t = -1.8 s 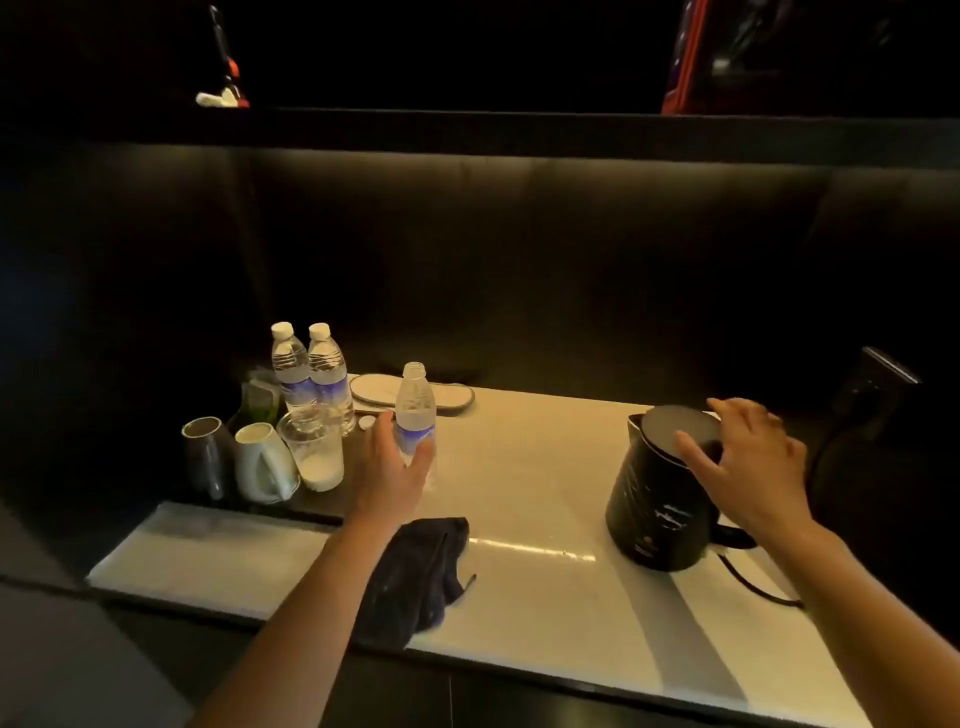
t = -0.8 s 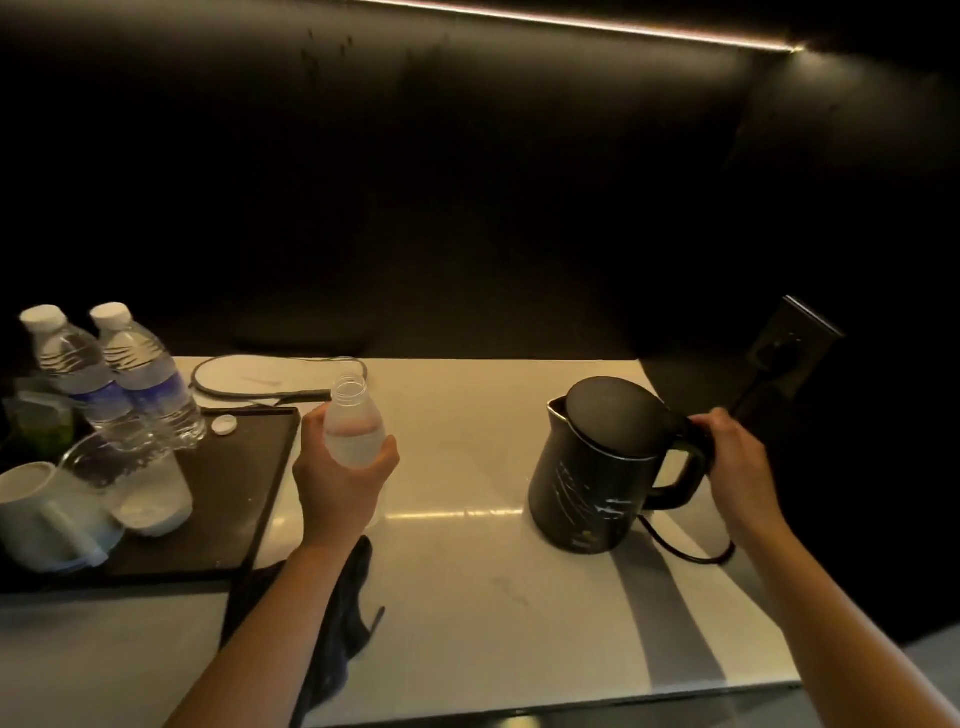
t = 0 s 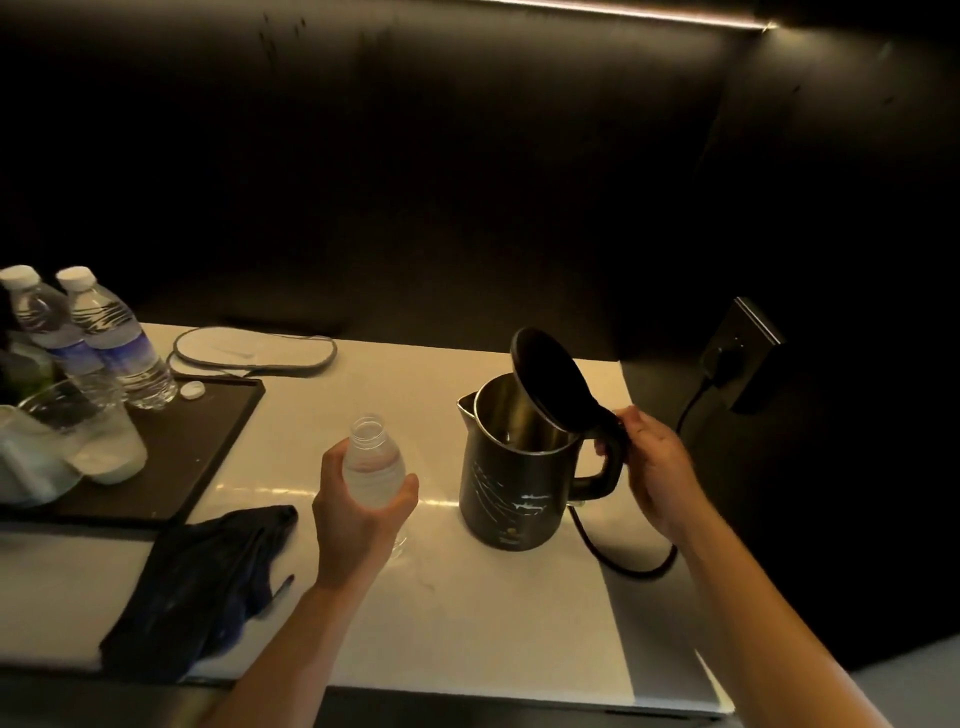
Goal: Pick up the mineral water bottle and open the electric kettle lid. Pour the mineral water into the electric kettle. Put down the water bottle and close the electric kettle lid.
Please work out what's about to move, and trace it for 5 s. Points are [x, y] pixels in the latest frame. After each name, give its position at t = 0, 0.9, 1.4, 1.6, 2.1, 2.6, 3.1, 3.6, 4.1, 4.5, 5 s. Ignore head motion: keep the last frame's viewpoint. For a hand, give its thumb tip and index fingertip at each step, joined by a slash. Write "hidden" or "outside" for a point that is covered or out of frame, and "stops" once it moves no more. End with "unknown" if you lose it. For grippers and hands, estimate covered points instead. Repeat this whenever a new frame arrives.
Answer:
uncapped clear water bottle with blue label: [375, 480] [412, 428] [409, 401] [409, 387] [413, 381] [414, 376] [408, 375] [407, 389] [394, 419] [379, 398] [361, 393]
left hand: [417, 481]/[367, 442] [454, 451]/[432, 381] [449, 433]/[470, 376] [447, 421]/[468, 368] [453, 415]/[473, 363] [453, 413]/[473, 361] [444, 413]/[463, 363] [447, 421]/[464, 370] [446, 427]/[453, 383] [412, 394]/[379, 355] [390, 400]/[337, 360]
right hand: [624, 411]/[594, 434] [617, 393]/[597, 375] [609, 397]/[594, 374] [608, 395]/[593, 374] [608, 396]/[595, 372] [608, 394]/[596, 371] [608, 393]/[592, 372] [610, 394]/[596, 374] stops

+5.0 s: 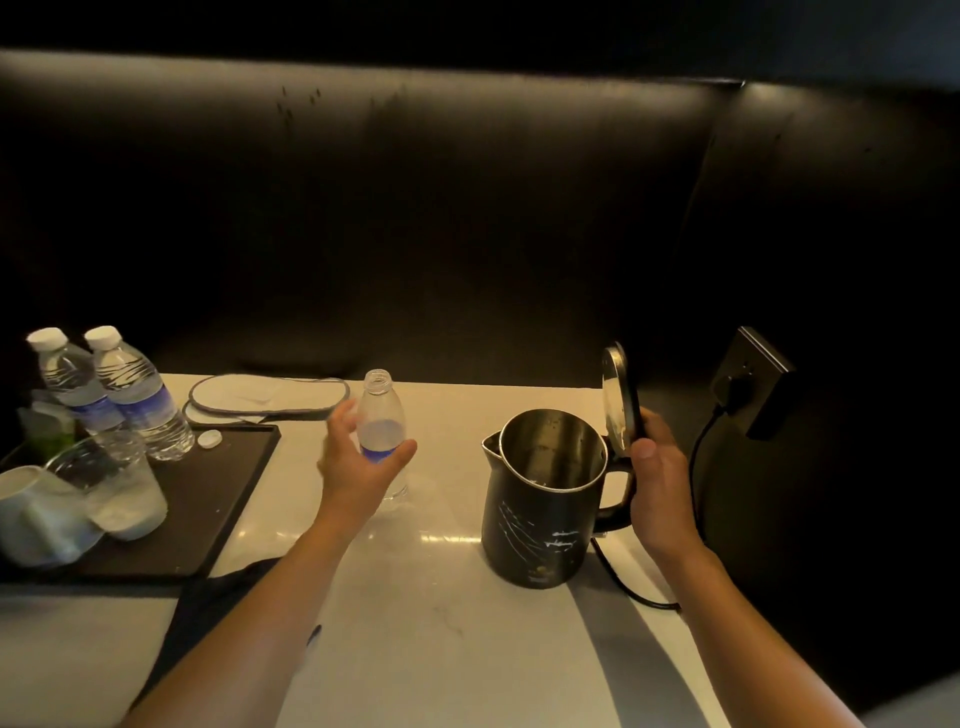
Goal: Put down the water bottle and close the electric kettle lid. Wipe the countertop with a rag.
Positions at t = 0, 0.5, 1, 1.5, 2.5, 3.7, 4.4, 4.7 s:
dark cloth rag: [210, 623] [210, 623] [210, 623] [229, 629] [466, 507] [453, 499] [463, 505] [467, 509]
left hand: [409, 441]/[356, 404] [506, 473]/[510, 450] [354, 543]/[343, 527] [288, 601]/[279, 565] [483, 501]/[473, 465] [484, 476]/[484, 447] [485, 495]/[486, 464] [501, 443]/[520, 471]
right hand: [632, 433]/[608, 408] [546, 455]/[551, 394] [526, 470]/[550, 405] [527, 454]/[569, 412] [535, 448]/[573, 413] [576, 429]/[554, 406] [570, 424]/[559, 417] [568, 420]/[561, 414]

